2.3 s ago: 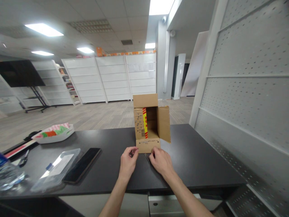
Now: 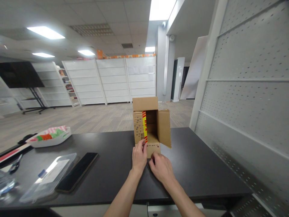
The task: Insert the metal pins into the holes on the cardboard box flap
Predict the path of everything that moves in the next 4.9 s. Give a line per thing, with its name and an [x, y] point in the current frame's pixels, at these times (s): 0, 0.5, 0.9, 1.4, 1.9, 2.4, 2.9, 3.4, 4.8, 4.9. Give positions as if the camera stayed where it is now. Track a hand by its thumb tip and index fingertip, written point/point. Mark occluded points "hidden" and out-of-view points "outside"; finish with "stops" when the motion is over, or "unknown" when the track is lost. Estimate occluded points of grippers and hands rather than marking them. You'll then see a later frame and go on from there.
left hand: [145, 145]/[146, 141] [146, 146]/[148, 142] [148, 145]/[150, 143] [146, 145]/[148, 145] [146, 146]/[148, 145] [145, 145]/[147, 145] [140, 151]/[142, 151] [144, 162]/[144, 163] [139, 163]/[139, 162] [139, 162]/[139, 162]

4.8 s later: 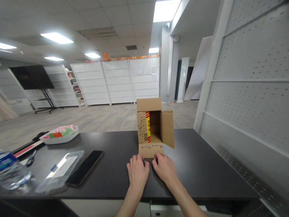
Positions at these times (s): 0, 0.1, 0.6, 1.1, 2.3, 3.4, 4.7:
thin metal pin: hidden hidden hidden [142, 156] [140, 150] [149, 143] [152, 146]
left hand: [143, 162]/[143, 161] [143, 162]/[143, 161] [141, 160]/[142, 162] [141, 157]/[142, 158] [139, 153]/[141, 150] [147, 141]/[149, 139] [152, 147]/[154, 146]

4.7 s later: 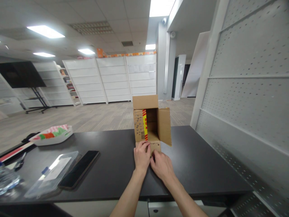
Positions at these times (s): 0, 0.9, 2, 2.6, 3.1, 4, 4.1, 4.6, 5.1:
black smartphone: [80, 169] [80, 169] [80, 169] [80, 169] [80, 169] [80, 169] [80, 169] [83, 164] [106, 167]
left hand: [149, 145]/[151, 144] [148, 144]/[144, 143] [124, 145]/[125, 145] [126, 146]/[127, 147] [127, 146]/[127, 147] [124, 147]/[125, 146] [118, 147]/[118, 146] [91, 162]/[82, 163] [113, 167]/[106, 158]

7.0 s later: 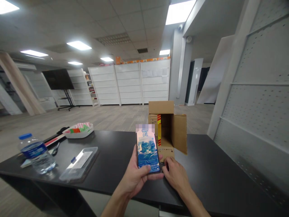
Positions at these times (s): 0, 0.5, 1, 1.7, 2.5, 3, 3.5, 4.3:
left hand: [154, 165]/[144, 142] [157, 168]/[146, 142] [158, 169]/[145, 142] [157, 163]/[143, 142] [152, 155]/[144, 142] [152, 155]/[143, 141] [152, 157]/[144, 142] [148, 155]/[144, 144]

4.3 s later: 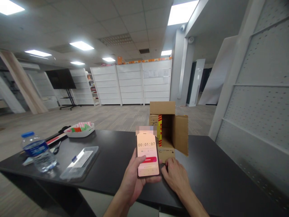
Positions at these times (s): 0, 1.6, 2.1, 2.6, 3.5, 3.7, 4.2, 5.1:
black smartphone: [148, 154] [118, 158] [114, 157] [111, 155] stops
left hand: [149, 155]/[145, 144] [116, 151]/[120, 157] unknown
right hand: [167, 165]/[167, 167] [169, 164]/[170, 166] [169, 164]/[170, 166] [169, 165]/[169, 166] [169, 164]/[169, 167] [169, 164]/[169, 167] [169, 164]/[170, 168] [168, 159]/[167, 162]

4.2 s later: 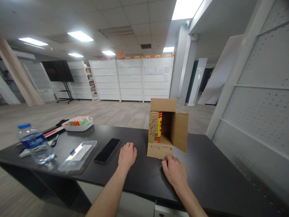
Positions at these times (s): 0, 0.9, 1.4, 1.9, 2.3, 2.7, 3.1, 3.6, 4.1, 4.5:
thin metal pin: hidden [164, 155] [165, 145] [166, 147] [164, 147] [163, 147] [161, 146] [161, 143] [162, 143] [164, 144]
right hand: [167, 160]/[167, 163] [167, 155]/[165, 158] [167, 146]/[165, 147] [169, 149]/[167, 148] [166, 150]/[163, 147] [166, 150]/[163, 147] [164, 150]/[161, 146] [162, 146]/[159, 143] [164, 146]/[162, 143] [166, 145]/[167, 142]

